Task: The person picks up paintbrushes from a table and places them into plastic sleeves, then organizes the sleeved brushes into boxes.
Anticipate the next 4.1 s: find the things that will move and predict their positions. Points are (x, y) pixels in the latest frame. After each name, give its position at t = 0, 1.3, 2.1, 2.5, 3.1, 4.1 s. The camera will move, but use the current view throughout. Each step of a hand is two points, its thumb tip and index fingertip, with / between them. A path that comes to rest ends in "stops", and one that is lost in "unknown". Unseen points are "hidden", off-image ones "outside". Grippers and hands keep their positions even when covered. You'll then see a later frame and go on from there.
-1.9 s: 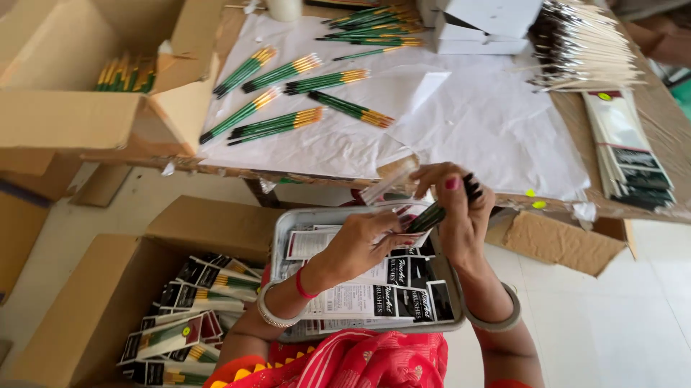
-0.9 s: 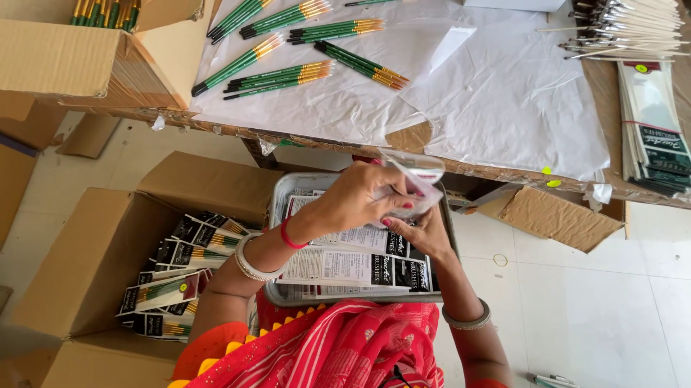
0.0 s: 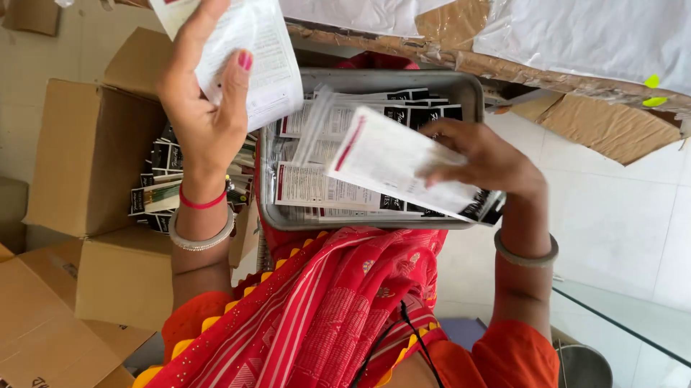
bunch of green paintbrushes: outside outside outside outside (542, 43) hidden
printed plastic brush sleeve: (410, 167) (390, 171) stops
printed plastic brush sleeve: (243, 54) (379, 48) (371, 10) (363, 12) (425, 102) (419, 102)
left hand: (250, 53)/(231, 11) (378, 50)/(378, 42) (376, 16)/(375, 7) (371, 19)/(369, 8) (435, 123)/(429, 100) (432, 111)/(415, 108)
right hand: (435, 180)/(433, 138) outside outside outside/(646, 10) (473, 38)/(467, 72) (414, 139)/(430, 98)

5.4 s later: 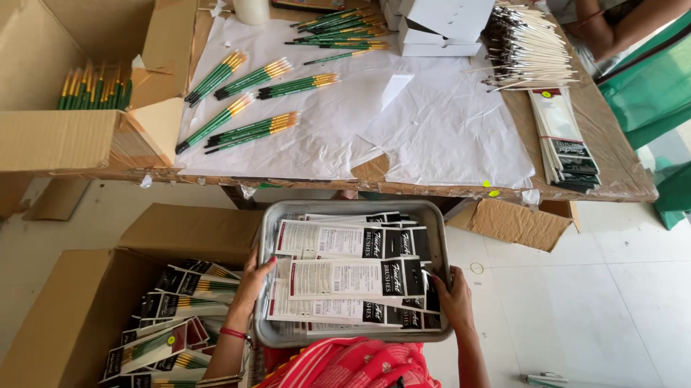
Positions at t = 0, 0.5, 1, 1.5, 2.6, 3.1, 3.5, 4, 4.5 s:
metal tray of sleeves: (353, 274) (358, 270) (350, 256) stops
left hand: (273, 258)/(267, 238) (284, 252)/(280, 230) (334, 100)/(343, 95) outside (274, 349)/(274, 342) (252, 368)/(252, 359) unknown
right hand: (437, 277)/(445, 270) (437, 271)/(446, 273) (363, 263)/(362, 257) (351, 283)/(352, 277) (354, 276)/(350, 275) (352, 274)/(346, 271) (355, 276)/(349, 273) (535, 223)/(539, 213) (541, 208)/(551, 194)

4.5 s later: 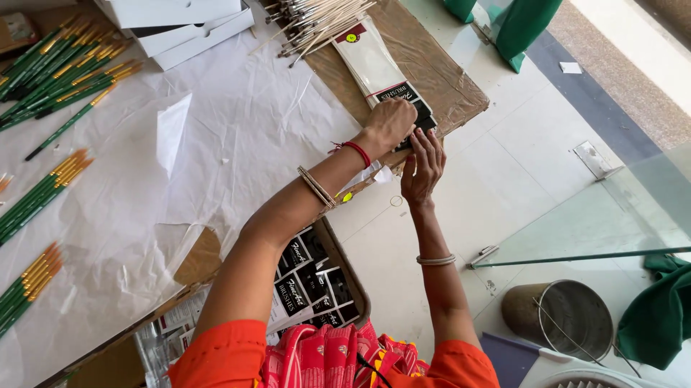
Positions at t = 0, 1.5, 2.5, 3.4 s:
printed plastic brush sleeve: (383, 78) (382, 80) (269, 222) (201, 345)
left hand: (413, 124)/(402, 114) (412, 105)/(408, 100) (207, 314)/(153, 264) (205, 351)/(205, 340)
right hand: (411, 150)/(413, 131) (391, 125)/(393, 124) (271, 234)/(278, 200) (123, 299)/(128, 297)

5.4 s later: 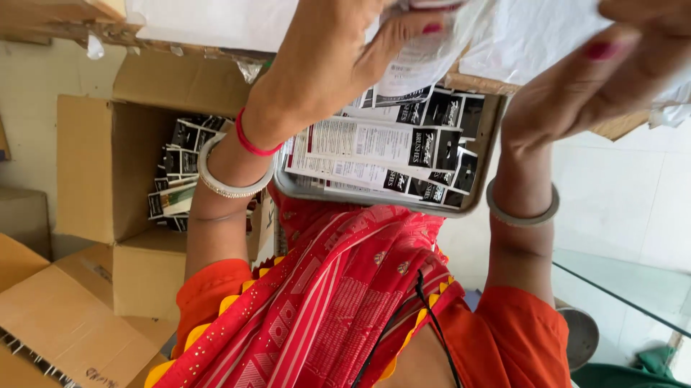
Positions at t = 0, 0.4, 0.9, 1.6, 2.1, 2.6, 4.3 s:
printed plastic brush sleeve: hidden (419, 63) (381, 196) (381, 196) (381, 196) (381, 196) hidden
printed plastic brush sleeve: hidden hidden (327, 14) (371, 18) outside (234, 49) hidden
printed plastic brush sleeve: hidden hidden hidden hidden outside (455, 9) hidden
right hand: (545, 46)/(580, 8) (410, 114)/(410, 100) (424, 156)/(422, 120) (384, 61)/(389, 43) (441, 10)/(418, 24) (480, 17)/(465, 1) unknown

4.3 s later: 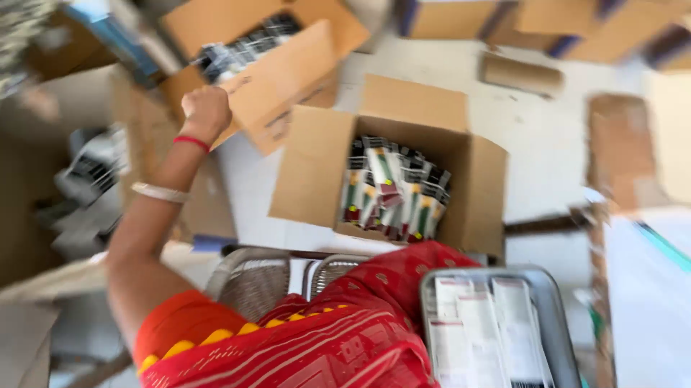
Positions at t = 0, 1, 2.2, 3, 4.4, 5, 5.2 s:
printed plastic brush sleeve: hidden outside (619, 372) (618, 356) outside outside outside
left hand: (229, 105)/(223, 101) outside (641, 333)/(648, 330) (605, 350)/(614, 351) (609, 378)/outside outside outside

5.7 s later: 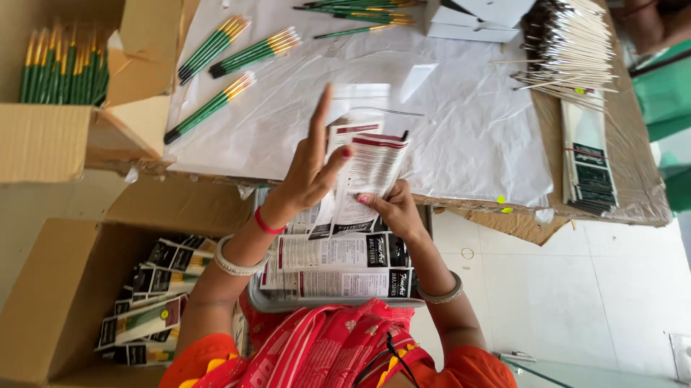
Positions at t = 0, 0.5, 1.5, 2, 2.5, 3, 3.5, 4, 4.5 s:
bunch of green paintbrushes: (387, 172) (380, 199) hidden hidden hidden hidden hidden hidden hidden
bunch of green paintbrushes: (209, 108) (209, 108) (209, 108) (209, 108) (209, 108) (209, 108) (209, 108) (230, 101) (375, 83)
printed plastic brush sleeve: (369, 181) (361, 211) (380, 185) (375, 162) (344, 194) (355, 269) stops
printed plastic brush sleeve: (343, 145) (364, 165) (371, 163) (368, 143) (325, 134) (334, 160) (329, 188) (318, 174) (319, 174)
left hand: (352, 147)/(335, 91) (369, 190)/(373, 169) (370, 184)/(376, 173) (361, 164)/(369, 152) (296, 134)/(320, 126) (336, 161)/(337, 143) (328, 193)/(326, 178) (315, 177)/(316, 171) (319, 178)/(318, 166)
right hand: (362, 194)/(358, 187) (381, 208)/(368, 202) (384, 189)/(392, 183) (359, 202)/(381, 175) (386, 211)/(389, 207) (368, 194)/(368, 187) (336, 148)/(335, 165) (236, 98)/(219, 92) (365, 97)/(371, 100)

